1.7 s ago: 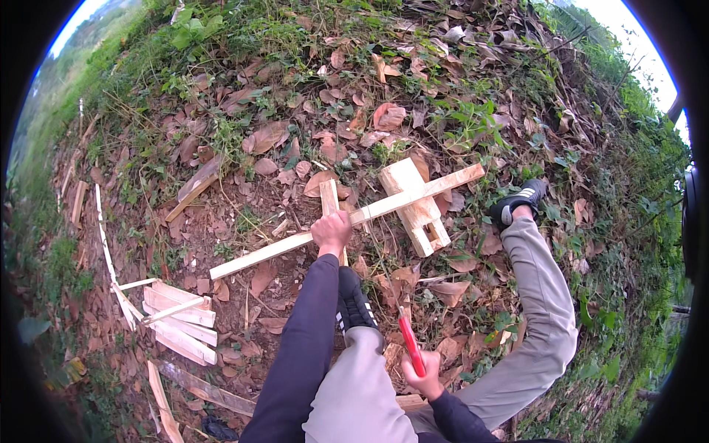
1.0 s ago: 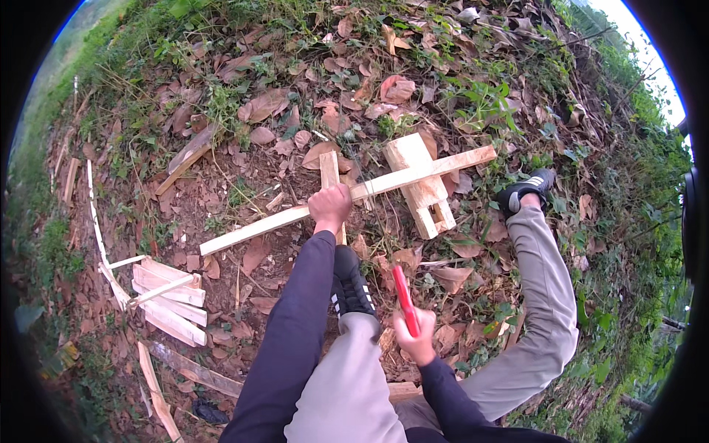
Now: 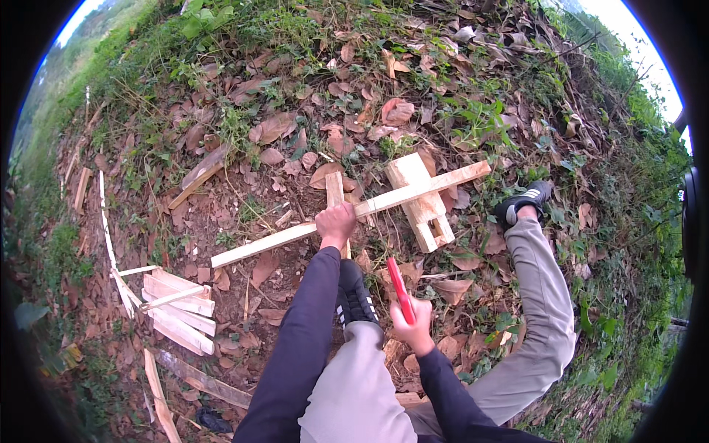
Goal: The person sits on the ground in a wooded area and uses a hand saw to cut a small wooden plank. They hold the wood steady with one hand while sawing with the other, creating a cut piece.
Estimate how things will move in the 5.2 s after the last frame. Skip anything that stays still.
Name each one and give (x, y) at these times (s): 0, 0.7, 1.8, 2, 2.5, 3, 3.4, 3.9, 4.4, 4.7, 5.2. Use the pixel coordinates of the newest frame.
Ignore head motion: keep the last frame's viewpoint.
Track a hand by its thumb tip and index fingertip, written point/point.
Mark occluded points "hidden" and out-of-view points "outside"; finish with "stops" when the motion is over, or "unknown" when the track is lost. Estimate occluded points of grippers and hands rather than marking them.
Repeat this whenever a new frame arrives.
red-handled hand saw: (391, 260) (406, 302) (409, 305) (383, 236) (392, 262) (406, 311) (408, 309) (389, 276) (380, 225) (389, 277) (378, 239)
long narrow wooden plank: (356, 212) (357, 210) (356, 207) (359, 205) (354, 208) (357, 210) (355, 201) stops
left hand: (346, 201)/(343, 216) (343, 200)/(341, 214) (344, 196)/(341, 210) (346, 199)/(341, 213) (346, 197)/(342, 212) (342, 197)/(338, 212) (339, 191)/(335, 206) stops
right hand: (397, 312)/(404, 323) (404, 341)/(405, 347) (407, 338)/(412, 347) (387, 293)/(392, 301) (397, 309)/(402, 317) (402, 339)/(405, 345) (404, 345)/(405, 348) (394, 319)/(398, 324) (385, 284)/(390, 293) (392, 321)/(396, 330) (384, 297)/(390, 306)

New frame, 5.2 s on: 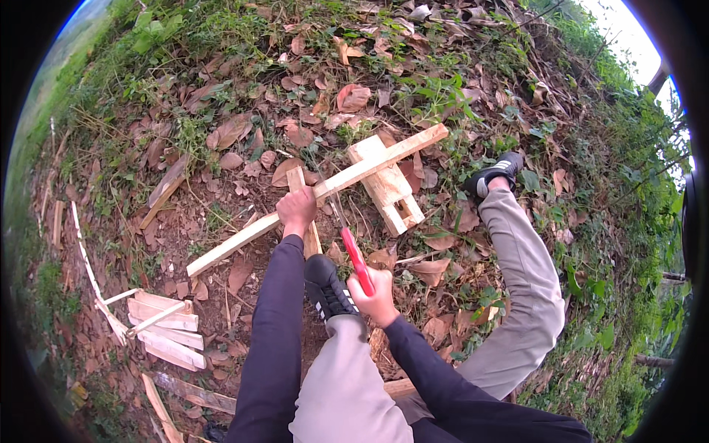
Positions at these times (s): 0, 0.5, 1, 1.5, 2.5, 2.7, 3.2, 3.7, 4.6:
red-handled hand saw: (345, 230) (352, 230) (381, 274) (374, 263) (372, 243) (364, 239) (357, 230) (379, 261) (368, 240)
long narrow wooden plank: (317, 193) (317, 194) (318, 193) (316, 188) (330, 201) stops
left hand: (305, 187)/(302, 200) (306, 186)/(305, 201) (309, 184)/(307, 198) (305, 181)/(304, 196) (336, 211)/(324, 195) (331, 202)/(321, 188) (330, 196)/(320, 196) (323, 198)/(319, 194) (320, 196)/(321, 195)
right hand: (359, 288)/(366, 297) (370, 285)/(374, 290) (384, 308)/(387, 315) (379, 303)/(385, 312) (379, 291)/(389, 301) (369, 286)/(381, 297) (366, 282)/(371, 291) (385, 310)/(392, 320) (381, 295)/(387, 304)

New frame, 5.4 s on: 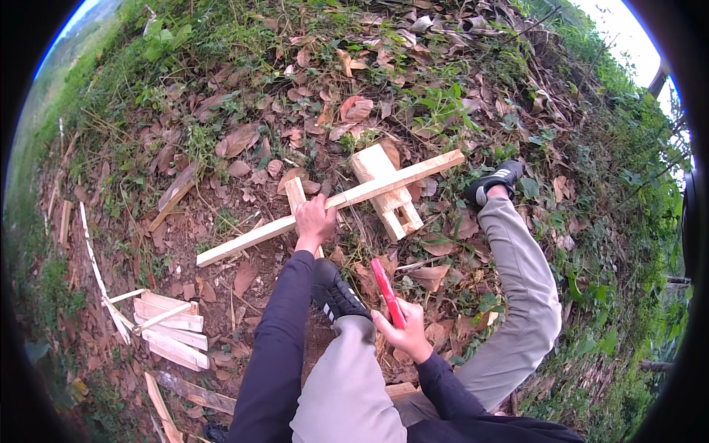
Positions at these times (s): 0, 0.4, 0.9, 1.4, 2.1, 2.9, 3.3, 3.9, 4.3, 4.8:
red-handled hand saw: (374, 261) (380, 275) (367, 238) (372, 234) (368, 245) (364, 241) (375, 247) (379, 236) (362, 231) (363, 234)
right hand: (380, 310)/(390, 319) (378, 315)/(386, 326) (373, 284)/(379, 293) (380, 279)/(391, 290) (371, 290)/(381, 300) (372, 292)/(378, 299) (379, 296)/(386, 303) (383, 285)/(391, 293) (370, 277)/(378, 285) (370, 279)/(377, 286)

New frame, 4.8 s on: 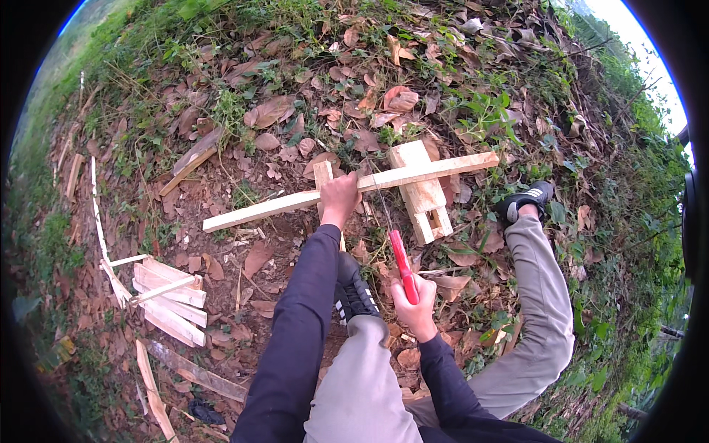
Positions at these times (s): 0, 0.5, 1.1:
left hand: (351, 184)/(351, 184) (350, 182)/(351, 181) (365, 183)/(353, 181)
right hand: (394, 281)/(401, 289) (389, 300)/(392, 302) (399, 286)/(407, 297)

